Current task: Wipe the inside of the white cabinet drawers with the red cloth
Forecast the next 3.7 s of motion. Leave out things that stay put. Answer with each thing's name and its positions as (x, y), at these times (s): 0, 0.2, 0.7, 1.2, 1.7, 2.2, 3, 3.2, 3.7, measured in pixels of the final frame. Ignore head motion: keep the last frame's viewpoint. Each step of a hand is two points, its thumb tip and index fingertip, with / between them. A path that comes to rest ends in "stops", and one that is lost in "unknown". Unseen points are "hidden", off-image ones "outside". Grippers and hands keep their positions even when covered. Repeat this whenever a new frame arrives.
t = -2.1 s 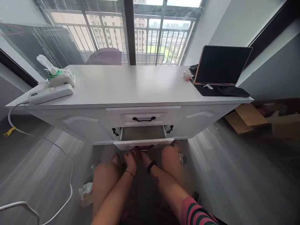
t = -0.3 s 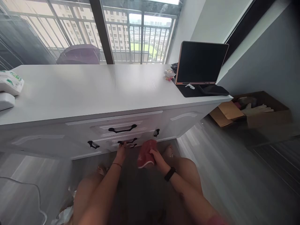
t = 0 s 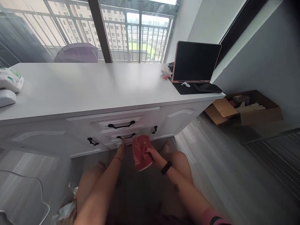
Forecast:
red cloth: (142, 153) (142, 160) (128, 223) outside outside outside outside outside (166, 154)
right hand: (146, 151)/(145, 149) (147, 159)/(146, 157) outside/(131, 204) outside/(138, 213) outside/(140, 222) outside/(135, 220) outside/(133, 220) outside/(135, 212) (170, 152)/(166, 149)

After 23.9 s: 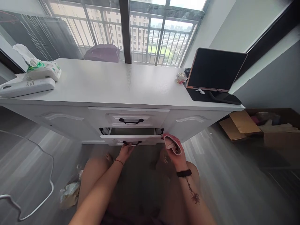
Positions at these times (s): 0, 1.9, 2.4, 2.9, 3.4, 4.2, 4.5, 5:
red cloth: (172, 144) (160, 143) (160, 144) (145, 178) (139, 217) outside outside outside
white drawer with black handle: (132, 141) (132, 133) stops
right hand: (172, 144)/(173, 140) (164, 139)/(165, 140) (164, 140)/(164, 139) (154, 177)/(153, 174) (151, 218)/(149, 200) outside outside/(140, 213) outside

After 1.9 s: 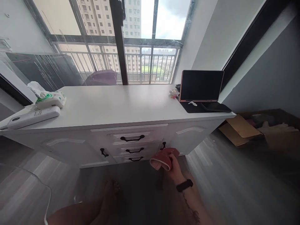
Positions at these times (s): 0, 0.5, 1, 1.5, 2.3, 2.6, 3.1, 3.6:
red cloth: (164, 159) (164, 160) (153, 202) outside outside outside outside outside
right hand: (168, 154)/(168, 155) (168, 155)/(167, 153) (163, 200)/(161, 196) outside outside outside outside outside

